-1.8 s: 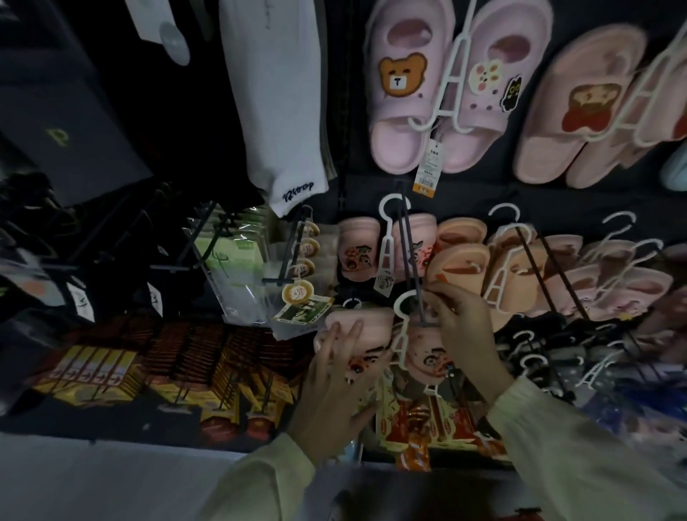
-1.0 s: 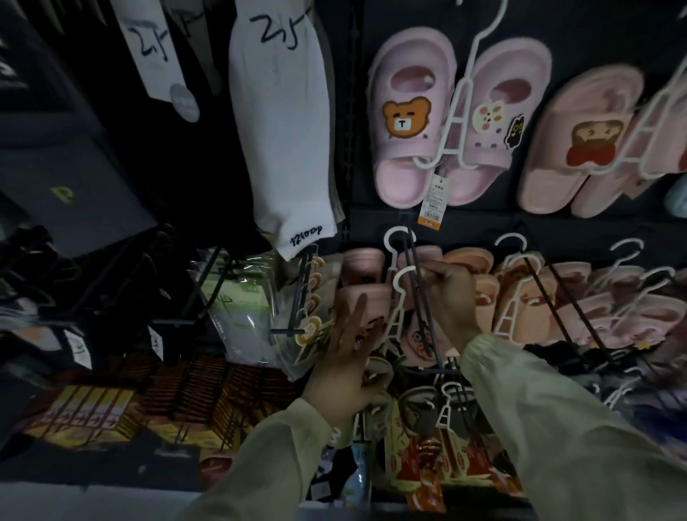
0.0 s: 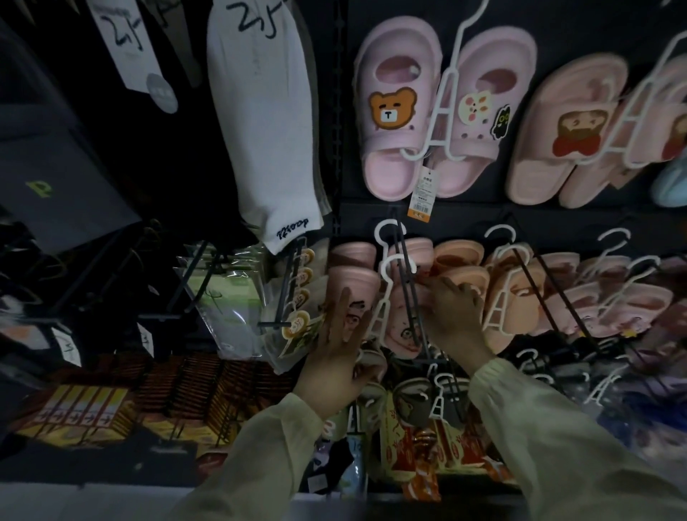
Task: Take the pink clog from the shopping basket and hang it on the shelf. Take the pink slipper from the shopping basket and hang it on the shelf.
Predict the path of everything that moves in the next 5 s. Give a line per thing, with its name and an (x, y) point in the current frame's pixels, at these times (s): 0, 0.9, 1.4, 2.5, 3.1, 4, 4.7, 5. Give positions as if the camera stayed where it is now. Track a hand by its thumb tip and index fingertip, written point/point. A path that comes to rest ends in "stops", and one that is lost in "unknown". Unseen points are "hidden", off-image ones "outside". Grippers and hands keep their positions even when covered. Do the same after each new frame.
pair of pink cartoon clogs on a hanger: (382, 305) (386, 308) (386, 309) (388, 319) stops
left hand: (379, 360)/(369, 307) (378, 370)/(377, 323) (396, 411)/(393, 352) outside outside outside outside outside
right hand: (422, 308)/(421, 285) (421, 302)/(411, 269) (430, 372)/(444, 320) outside outside outside outside outside

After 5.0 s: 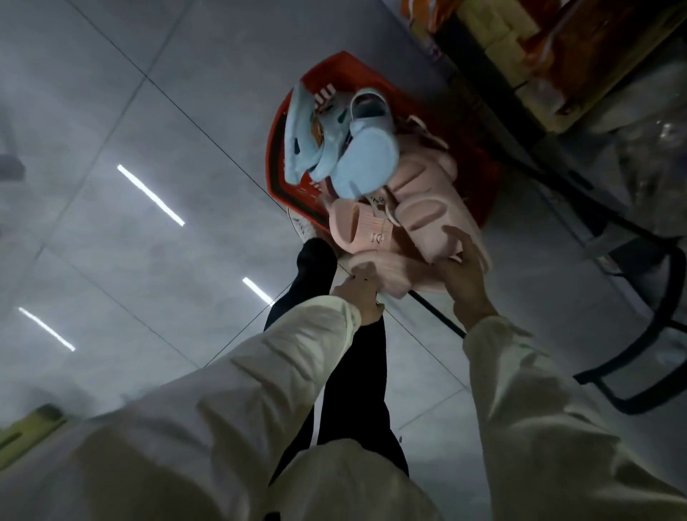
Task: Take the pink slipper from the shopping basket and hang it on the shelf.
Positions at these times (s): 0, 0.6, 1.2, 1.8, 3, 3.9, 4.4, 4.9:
pair of plain pale pink slippers: (419, 249) (408, 245) (365, 269) (356, 262) (395, 186) hidden hidden hidden
left hand: (380, 305)/(376, 282) (407, 285)/(392, 268) (380, 271)/(357, 233) (345, 264)/(349, 231) (443, 201)/(443, 30) unknown
right hand: (439, 265)/(442, 232) (429, 261)/(431, 232) (395, 267)/(387, 251) (389, 152)/(398, 128) unknown

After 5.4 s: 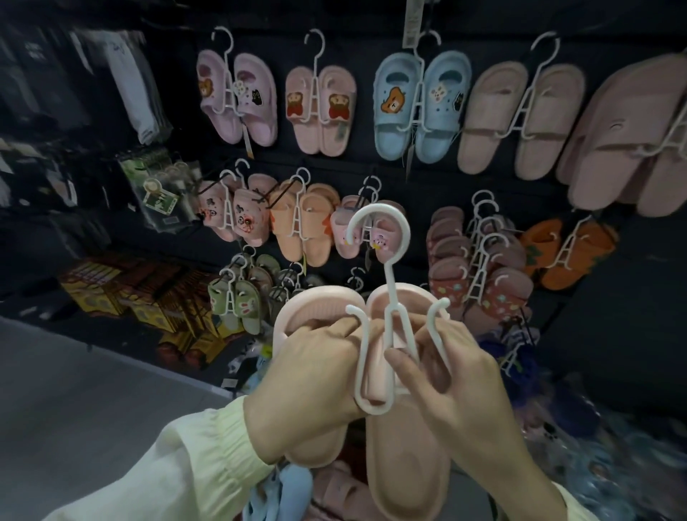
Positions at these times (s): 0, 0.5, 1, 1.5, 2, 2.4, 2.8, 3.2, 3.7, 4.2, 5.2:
pair of plain pale pink slippers: (367, 392) (357, 408) (363, 407) (330, 435) (346, 514) outside (385, 485) (473, 392) (577, 328) (566, 307) (521, 333)
white plastic slipper hanger: (395, 322) (390, 344) (397, 357) (355, 427) (380, 448) (384, 485) (406, 422) (480, 346) (571, 320) (547, 311) (518, 308)
left hand: (394, 384)/(397, 329) (382, 424)/(363, 370) (344, 395)/(354, 284) (316, 405)/(303, 268) (312, 519)/(345, 390) outside/(360, 446) (391, 516)/(392, 390) (464, 425)/(468, 319) (548, 376)/(559, 293) (519, 370)/(537, 287) (480, 361)/(508, 286)
right hand: (388, 349)/(395, 347) (407, 336)/(401, 375) (420, 348)/(422, 398) (385, 416)/(368, 459) (412, 454)/(402, 511) (418, 496)/outside (435, 426)/(426, 486) (520, 346)/(514, 390) (629, 270)/(623, 302) (631, 237)/(629, 270) (537, 393)/(559, 307)

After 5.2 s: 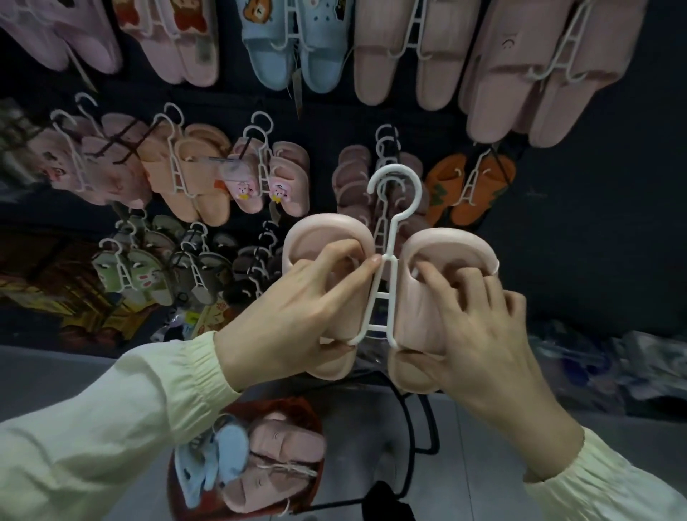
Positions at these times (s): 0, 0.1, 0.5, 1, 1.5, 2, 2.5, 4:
pair of plain pale pink slippers: (386, 301) (382, 289) (405, 191) (454, 48) (448, 40) (428, 13) (431, 30) (366, 102)
white plastic slipper hanger: (384, 274) (386, 265) (406, 175) (450, 27) (448, 17) (427, 3) (427, 7) hidden
left hand: (347, 336)/(370, 251) (347, 327)/(370, 243) (367, 245)/(396, 152) (405, 113)/outside (411, 98)/outside (389, 71)/(409, 5) (389, 89)/(407, 7) (231, 348)/(206, 298)
right hand: (402, 360)/(426, 267) (399, 350)/(422, 260) (411, 257)/(436, 172) (455, 136)/(492, 30) (457, 99)/(470, 20) (444, 79)/(443, 33) (441, 77)/(447, 8) (281, 365)/(275, 319)

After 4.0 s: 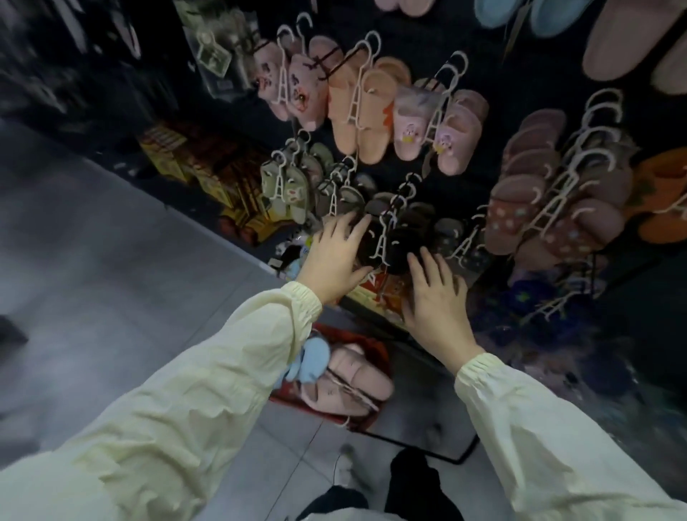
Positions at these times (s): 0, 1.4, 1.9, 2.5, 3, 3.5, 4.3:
pair of ribbed pink smiley slippers: (347, 385) (347, 385) (347, 385) (338, 384) (336, 385) (337, 390) (332, 336)
white plastic slipper hanger: hidden (350, 398) (350, 398) (340, 396) (350, 393) (353, 404) (349, 361)
left hand: (369, 267)/(364, 216) (314, 396)/(301, 382) (324, 400)/(311, 381) (335, 392)/(313, 378) (332, 395)/(313, 375) (324, 396)/(312, 375) (319, 341)/(304, 310)
right hand: (406, 300)/(415, 257) (361, 388)/(363, 372) (341, 388)/(355, 374) (337, 381)/(332, 373) (334, 371)/(332, 361) (345, 373)/(340, 373) (339, 323)/(332, 309)

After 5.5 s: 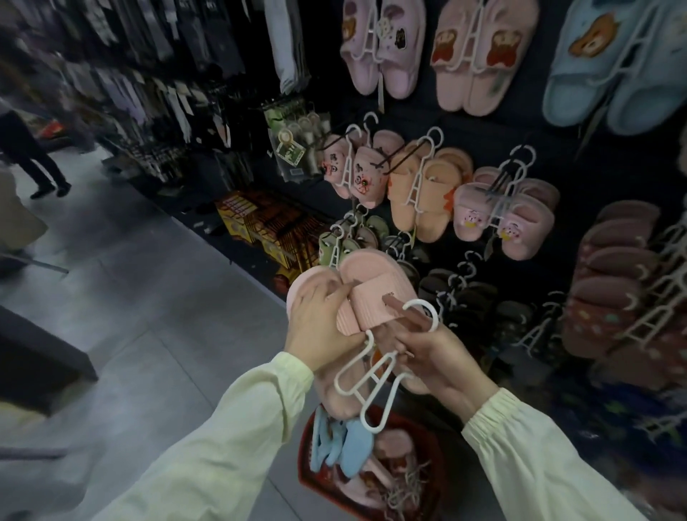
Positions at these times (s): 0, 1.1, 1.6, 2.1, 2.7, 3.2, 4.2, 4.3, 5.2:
pair of ribbed pink smiley slippers: (360, 322) (457, 474) outside outside outside outside outside outside outside
white plastic slipper hanger: (384, 367) outside outside outside outside outside outside outside outside
left hand: (367, 333)/(351, 284) (465, 508)/(474, 397) outside/(637, 462) outside outside outside outside/(669, 503) outside/(661, 497) outside
right hand: (394, 339)/(382, 303) (502, 519)/(477, 473) outside/(625, 490) outside outside outside outside outside outside

